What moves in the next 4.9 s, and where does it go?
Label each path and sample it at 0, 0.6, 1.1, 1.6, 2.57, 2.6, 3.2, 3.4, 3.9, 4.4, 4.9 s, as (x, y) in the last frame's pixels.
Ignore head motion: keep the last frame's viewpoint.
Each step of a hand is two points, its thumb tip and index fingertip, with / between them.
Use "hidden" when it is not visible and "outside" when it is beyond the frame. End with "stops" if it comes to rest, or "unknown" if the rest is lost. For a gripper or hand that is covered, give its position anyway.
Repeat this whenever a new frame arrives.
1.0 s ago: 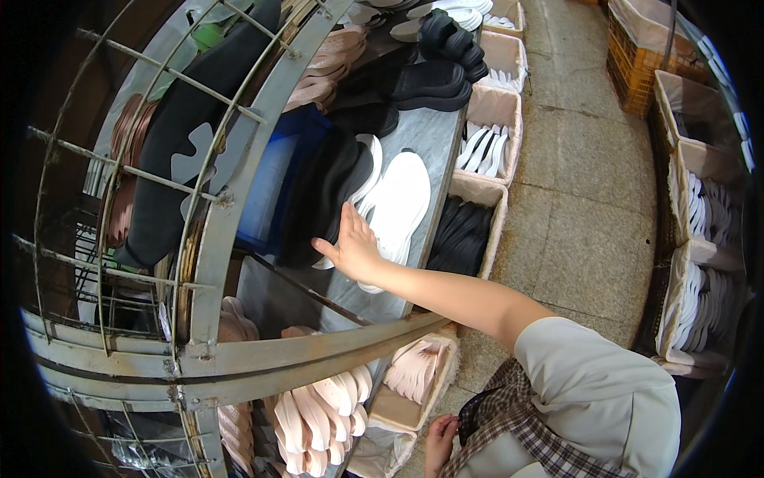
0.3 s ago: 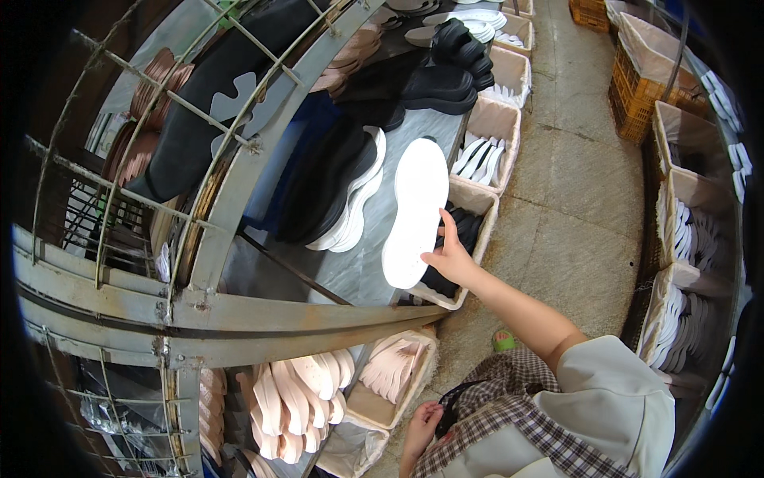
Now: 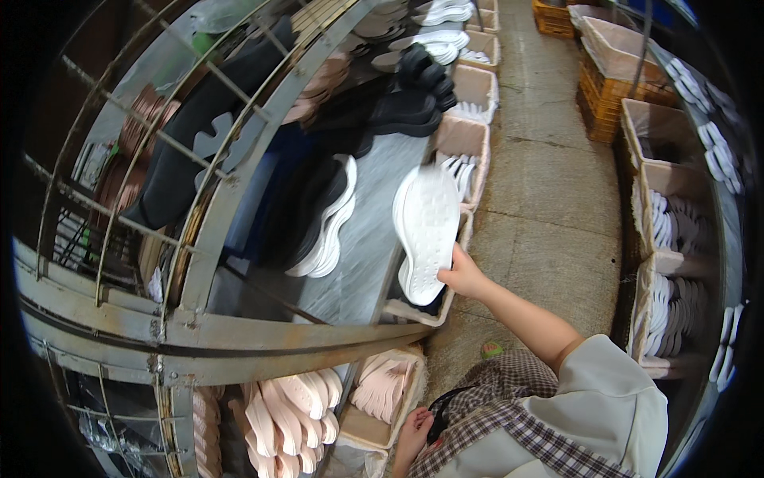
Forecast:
white shoe sole with black tread: (427, 233) (467, 281) (467, 222) (312, 195) hidden hidden hidden hidden hidden hidden hidden
left hand: (430, 417)/(426, 408) (433, 407)/(428, 397) (432, 408)/(427, 397) (430, 418)/(423, 408) (431, 468)/(426, 461) (434, 472)/(428, 466) outside outside outside outside outside
right hand: (441, 272)/(432, 239) (492, 261)/(495, 242) (487, 275)/(468, 239) (309, 217)/(326, 204) (422, 402)/(419, 392) (423, 422)/(419, 413) outside outside outside outside outside

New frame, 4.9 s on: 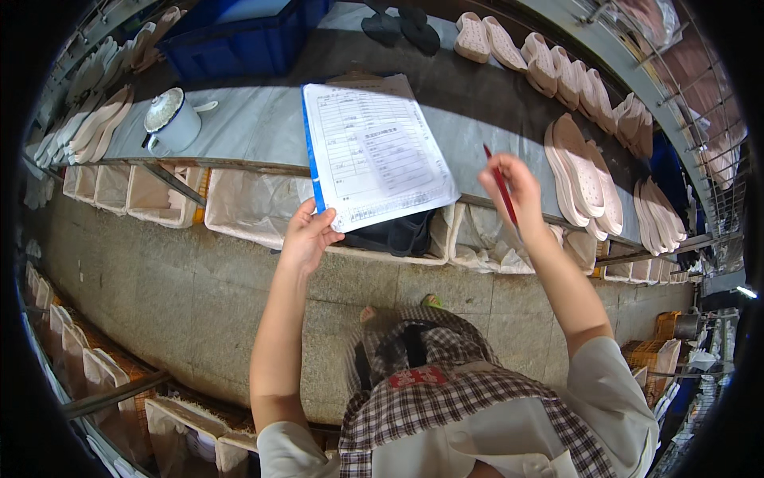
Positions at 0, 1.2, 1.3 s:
clipboard of paper forms with blue edge: (374, 149) (339, 152) (339, 152)
red pen: (501, 186) (536, 340) (535, 338)
left hand: (335, 208)/(336, 198) (398, 263)/(384, 250) (394, 279)/(380, 264)
right hand: (480, 179)/(486, 169) (529, 341)/(523, 340) (527, 336)/(521, 335)

